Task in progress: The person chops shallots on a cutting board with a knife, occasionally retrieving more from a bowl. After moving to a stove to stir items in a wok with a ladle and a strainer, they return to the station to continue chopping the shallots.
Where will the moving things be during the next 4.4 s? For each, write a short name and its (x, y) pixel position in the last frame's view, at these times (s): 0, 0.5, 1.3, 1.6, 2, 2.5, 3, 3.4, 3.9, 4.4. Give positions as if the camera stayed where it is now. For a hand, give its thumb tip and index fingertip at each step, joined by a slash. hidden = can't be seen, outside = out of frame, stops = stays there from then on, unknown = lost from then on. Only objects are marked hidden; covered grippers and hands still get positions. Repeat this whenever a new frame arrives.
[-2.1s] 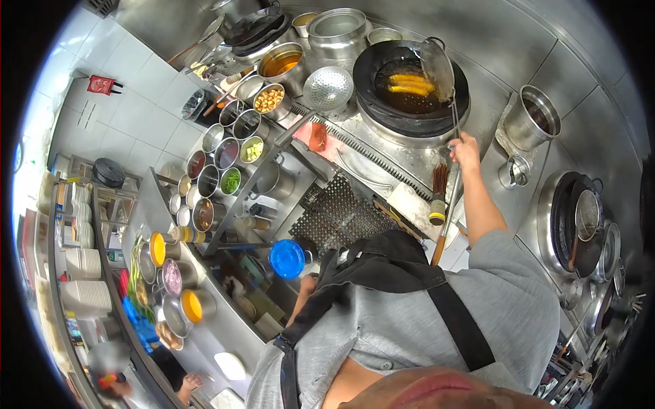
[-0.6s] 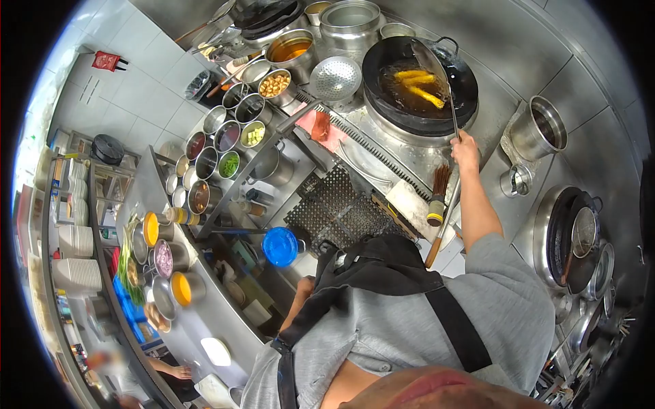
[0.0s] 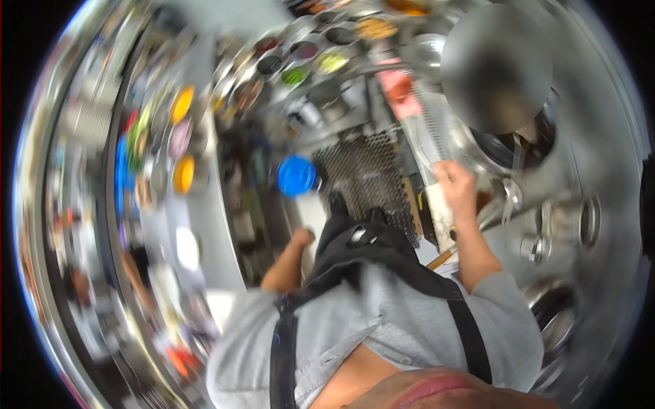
peeled shallot: hidden hidden hidden hidden hidden (222, 360) (249, 352) (250, 354) hidden hidden
left hand: (313, 236)/(310, 235) (305, 285)/(306, 282) (323, 358)/(324, 358) (302, 367)/(304, 362) (226, 370)/(224, 369) (221, 358)/(221, 358) (246, 351)/(249, 350) (250, 355)/(249, 354) (250, 345)/(249, 345) (252, 345)/(252, 345)
right hand: (437, 168)/(437, 165) (223, 392)/(212, 397) (225, 363)/(219, 359) (248, 330)/(239, 333) (253, 333)/(245, 335) (247, 324)/(237, 326) (246, 330)/(242, 328) (245, 336)/(248, 331) stops

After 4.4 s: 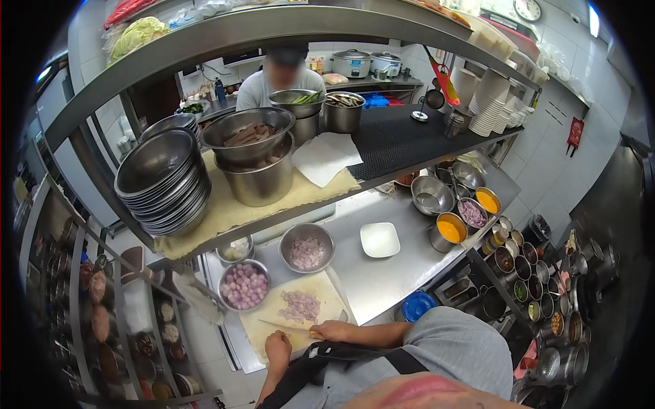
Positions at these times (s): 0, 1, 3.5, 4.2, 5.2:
right hand: (310, 335)/(312, 331) (334, 338)/(346, 338) unknown

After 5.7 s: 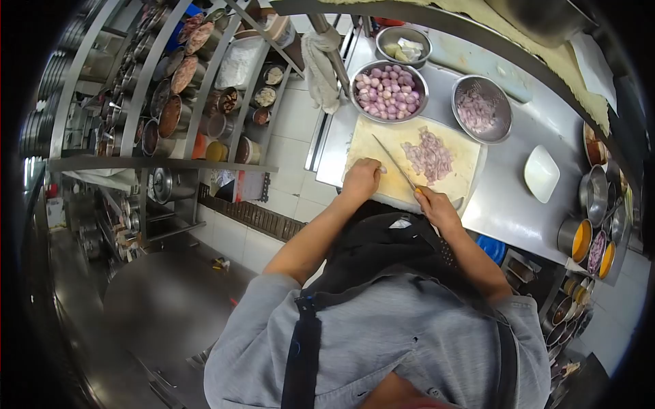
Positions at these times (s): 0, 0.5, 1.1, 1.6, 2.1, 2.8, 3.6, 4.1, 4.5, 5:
orange-handled knife: (402, 172) (388, 168) (383, 160) (384, 163) (383, 161) (378, 159) (388, 162) (381, 161) stops
right hand: (416, 193)/(417, 187) (404, 187)/(405, 187) (399, 179)/(400, 179) (399, 181)/(400, 183) (397, 178)/(399, 178) (394, 177)/(395, 177) (404, 182)/(406, 183) (395, 179)/(397, 178) stops

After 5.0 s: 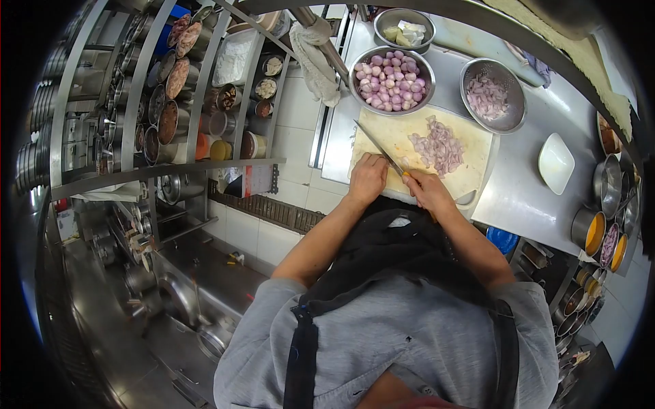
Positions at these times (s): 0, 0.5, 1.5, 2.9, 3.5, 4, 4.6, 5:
orange-handled knife: (388, 155) (384, 154) (415, 160) (405, 174) (387, 158) (400, 164) (392, 155) (390, 155)
peeled shallot: hidden hidden (414, 76) (391, 166) stops
left hand: (386, 163)/(385, 161) (386, 164)/(385, 161) (416, 85)/(420, 77) (388, 167)/(387, 162) stops
right hand: (404, 173)/(404, 175) (402, 170)/(402, 173) (430, 185)/(429, 181) (422, 196)/(424, 195) (404, 179)/(406, 181) (419, 186)/(421, 184) (409, 177)/(411, 174) (407, 174)/(408, 169)

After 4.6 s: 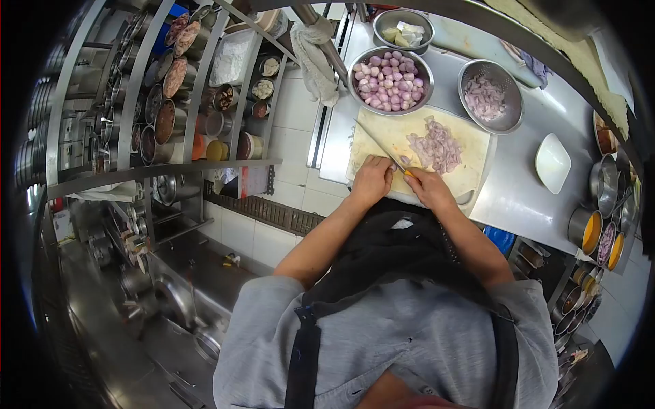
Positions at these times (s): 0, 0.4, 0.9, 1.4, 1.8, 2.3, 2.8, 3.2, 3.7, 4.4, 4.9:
orange-handled knife: (390, 154) (388, 155) (391, 159) (389, 158) (402, 161) (398, 161) (396, 161) stops

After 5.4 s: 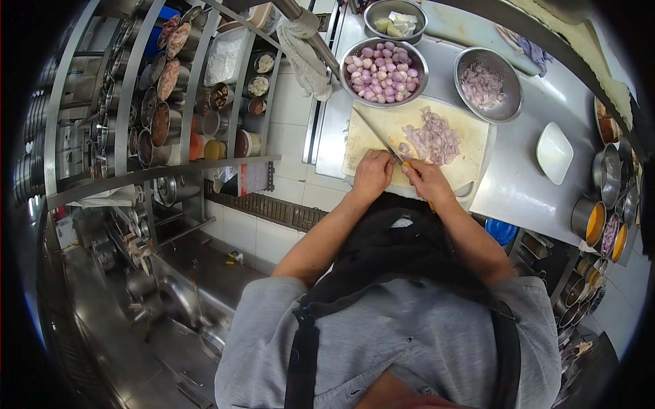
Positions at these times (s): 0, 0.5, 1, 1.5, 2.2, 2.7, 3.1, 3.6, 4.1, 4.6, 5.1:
orange-handled knife: (388, 146) (400, 167) (402, 167) (407, 160) (403, 155) (391, 148) (389, 148) (389, 146) (402, 148) (399, 151) (394, 147)
shallot half: (403, 147) (401, 141) (396, 141) (402, 148) (395, 158) stops
left hand: (390, 157)/(390, 156) (400, 139)/(401, 134) (395, 139)/(396, 135) (402, 150)/(404, 142) (390, 160)/(392, 154) stops
right hand: (405, 166)/(406, 166) (413, 182)/(414, 178) (415, 184)/(416, 180) (424, 181)/(423, 176) (420, 178)/(421, 175) (409, 168)/(410, 163) (409, 168)/(410, 161) (407, 165)/(408, 162) (418, 171)/(419, 168) (415, 173)/(416, 167) (410, 168)/(411, 162)

